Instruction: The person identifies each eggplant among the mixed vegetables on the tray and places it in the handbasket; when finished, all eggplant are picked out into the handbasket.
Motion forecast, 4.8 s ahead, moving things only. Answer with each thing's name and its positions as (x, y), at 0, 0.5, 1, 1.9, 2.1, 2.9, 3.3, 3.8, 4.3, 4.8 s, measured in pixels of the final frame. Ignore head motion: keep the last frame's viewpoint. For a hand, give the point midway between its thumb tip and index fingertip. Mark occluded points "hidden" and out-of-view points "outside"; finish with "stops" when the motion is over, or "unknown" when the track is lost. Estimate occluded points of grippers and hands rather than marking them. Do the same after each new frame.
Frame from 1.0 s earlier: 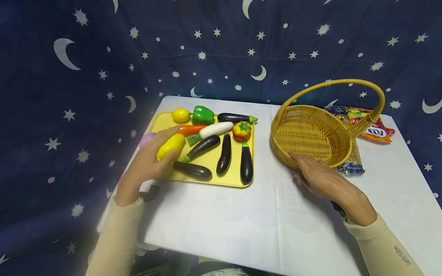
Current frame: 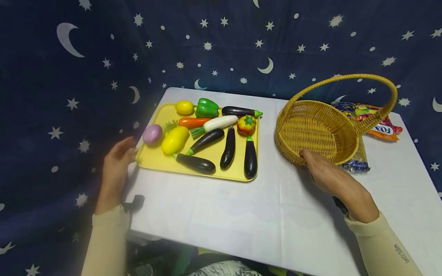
wicker basket with handle: (320, 133) (320, 133) (320, 133) (320, 133) (319, 136) (320, 143) stops
dark eggplant with green stem: (251, 159) (251, 159) (251, 159) (251, 159) (251, 159) (251, 159) (251, 159) (251, 159) (251, 159) (249, 150)
left hand: (133, 144) (139, 152) (140, 155) stops
right hand: (310, 163) (307, 160) (308, 161) (307, 162) (308, 165) (303, 176) (272, 171) (249, 174) stops

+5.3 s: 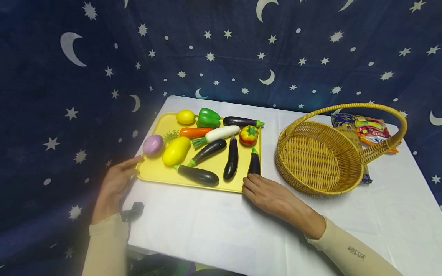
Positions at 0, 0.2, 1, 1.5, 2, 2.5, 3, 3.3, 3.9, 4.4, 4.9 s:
dark eggplant with green stem: (254, 165) (254, 165) (288, 177) (317, 148) (303, 140) (307, 137) (305, 138) (309, 141) (310, 144) stops
right hand: (252, 188) (252, 189) (300, 189) (324, 147) (315, 139) (320, 133) (319, 133) (328, 136) (330, 139) stops

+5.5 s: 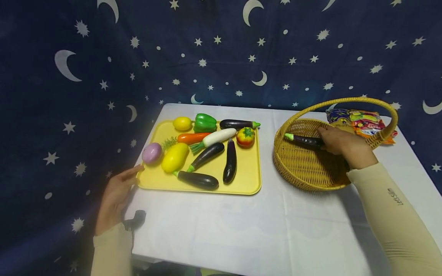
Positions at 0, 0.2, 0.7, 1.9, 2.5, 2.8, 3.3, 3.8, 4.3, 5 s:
dark eggplant with green stem: (198, 180) (198, 180) (198, 180) (198, 180) (199, 172) (200, 173) (207, 169) (234, 155) (283, 152) (319, 143)
right hand: (325, 143) (326, 141) (320, 145) (211, 182) (211, 175) (212, 175) (219, 168) (249, 156) (298, 150) (332, 140)

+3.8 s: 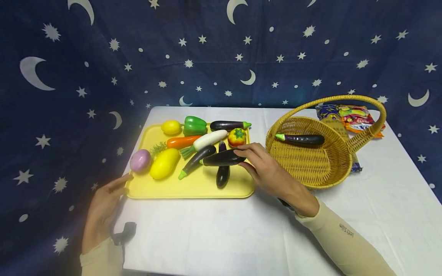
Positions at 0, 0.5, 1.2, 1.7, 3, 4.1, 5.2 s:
dark eggplant with green stem: (224, 159) (272, 154) (308, 142) (296, 139) (297, 147) stops
right hand: (238, 160) (286, 152) (320, 139) (308, 136) (316, 151) (310, 141) (217, 146)

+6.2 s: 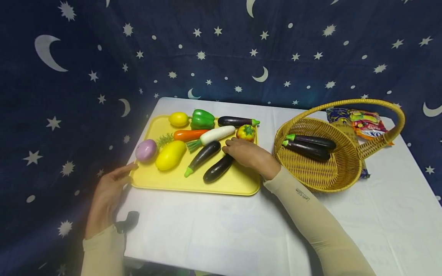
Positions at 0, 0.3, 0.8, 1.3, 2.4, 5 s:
slim curved dark eggplant: (220, 168) (220, 169) (227, 165) (240, 164) (317, 152) (305, 162)
right hand: (231, 153) (234, 155) (245, 157) (258, 161) (340, 146) (323, 153)

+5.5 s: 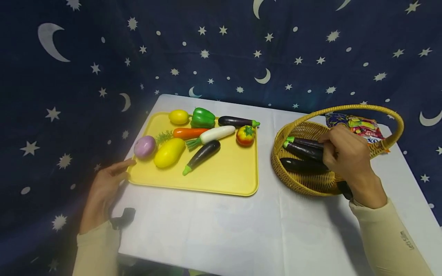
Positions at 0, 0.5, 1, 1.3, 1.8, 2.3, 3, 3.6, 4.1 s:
dark eggplant with green stem: (203, 156) (203, 156) (203, 156) (201, 157) (204, 162) (203, 160) (218, 157) (245, 160) (277, 163)
right hand: (328, 138) (246, 145) (210, 144) (210, 147) (215, 153) (215, 152) (237, 156) (263, 161) (296, 164)

